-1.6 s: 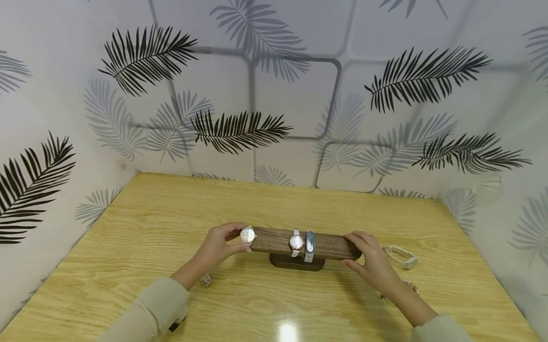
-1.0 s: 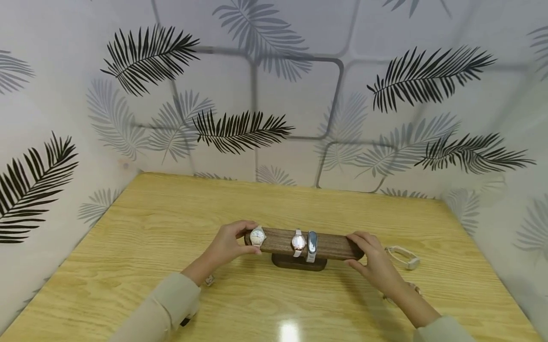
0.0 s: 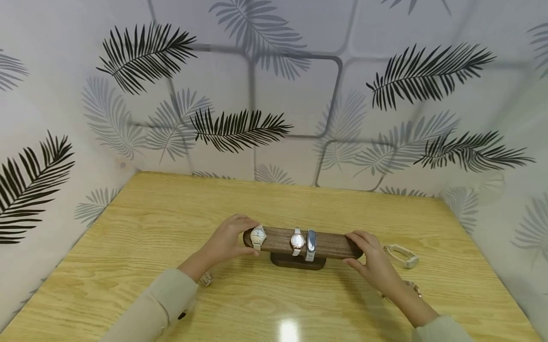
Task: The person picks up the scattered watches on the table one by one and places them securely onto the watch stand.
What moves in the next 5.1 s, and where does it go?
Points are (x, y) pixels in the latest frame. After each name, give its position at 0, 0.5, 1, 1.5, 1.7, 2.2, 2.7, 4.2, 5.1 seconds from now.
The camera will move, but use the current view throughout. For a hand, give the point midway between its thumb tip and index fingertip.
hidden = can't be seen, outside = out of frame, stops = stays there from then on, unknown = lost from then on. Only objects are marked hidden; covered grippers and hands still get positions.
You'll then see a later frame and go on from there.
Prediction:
cream wristwatch with white dial: (259, 237) (266, 238) (274, 239) (280, 239) stops
cream wristwatch with white dial: (205, 278) (205, 278) (205, 278) (205, 278) (205, 278) (205, 278) hidden (212, 269) (241, 274)
left hand: (262, 233) (270, 234) (278, 236) (284, 237) (285, 236) (273, 238) (238, 253) (217, 260) (241, 257)

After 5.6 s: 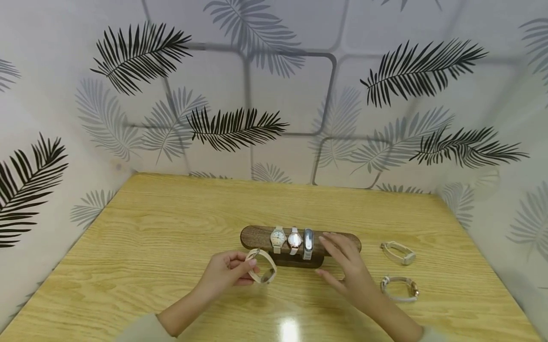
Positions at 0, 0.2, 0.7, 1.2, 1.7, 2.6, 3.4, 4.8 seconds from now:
cream wristwatch with white dial: (261, 267) (270, 257) (284, 254) (297, 255) (307, 259) (309, 270) (343, 274) (360, 245)
left hand: (259, 256) (268, 249) (283, 247) (291, 245) (299, 252) (301, 258) (274, 234) (269, 232)
right hand: (316, 246) (303, 251) (294, 257) (302, 259) (309, 255) (303, 263) (334, 267) (350, 240)

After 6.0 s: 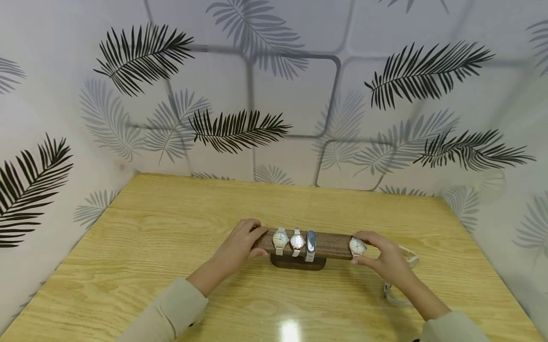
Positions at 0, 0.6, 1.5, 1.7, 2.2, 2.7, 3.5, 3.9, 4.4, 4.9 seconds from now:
cream wristwatch with white dial: (358, 247) (354, 248) (354, 247) (350, 247) (343, 247) (334, 246) (325, 246) stops
right hand: (348, 243) (346, 243) (345, 242) (343, 243) (335, 242) (327, 241) (319, 239) (320, 240) (344, 238) (376, 241)

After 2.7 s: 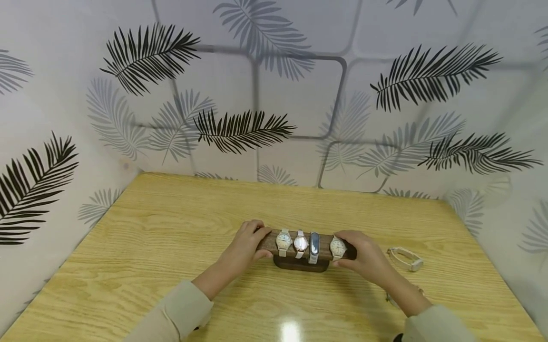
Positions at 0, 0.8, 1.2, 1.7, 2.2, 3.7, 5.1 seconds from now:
cream wristwatch with white dial: (406, 258) (406, 258) (406, 258) (406, 258) (406, 258) (400, 256) (349, 277)
left hand: (274, 236) (274, 236) (275, 235) (275, 236) (274, 235) (275, 236) (315, 269)
right hand: (331, 242) (322, 241) (323, 242) (348, 240) (380, 243) (396, 249) (337, 266)

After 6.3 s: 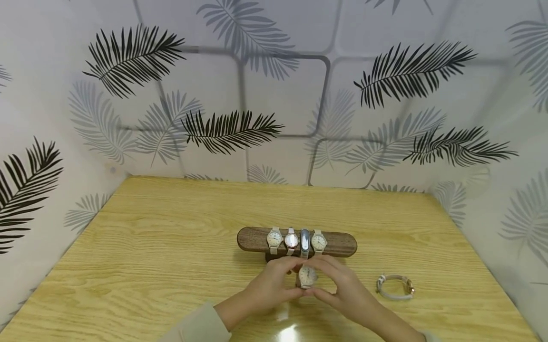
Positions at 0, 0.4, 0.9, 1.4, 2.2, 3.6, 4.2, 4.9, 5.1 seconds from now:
cream wristwatch with white dial: (307, 276) (294, 273) (269, 268) (246, 259) (235, 239) (241, 235) stops
left hand: (309, 270) (296, 269) (274, 264) (253, 255) (242, 236) (246, 231) (247, 231) stops
right hand: (304, 267) (319, 249) (330, 239) (334, 240) stops

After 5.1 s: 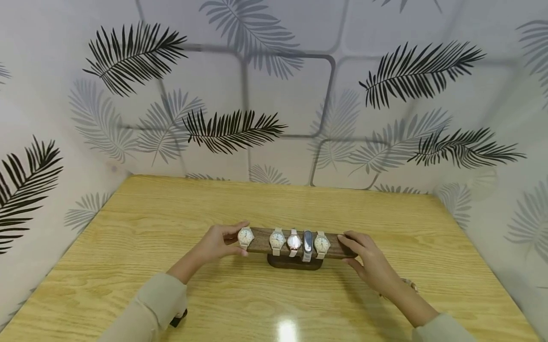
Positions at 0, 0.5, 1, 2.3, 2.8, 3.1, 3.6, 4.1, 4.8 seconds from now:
cream wristwatch with white dial: (246, 237) (249, 237) (250, 237) (259, 239) stops
rose-gold watch with grey strap: (407, 286) (407, 286) (407, 286) (407, 286) (407, 286) (407, 286) (407, 286) (407, 286) (388, 294)
left hand: (253, 232) (256, 232) (257, 233) (265, 235) (267, 236) (267, 235) (258, 232) stops
right hand: (338, 242) (338, 242) (337, 242) (336, 242) (336, 243) (337, 242) (358, 247) (383, 275) (377, 282)

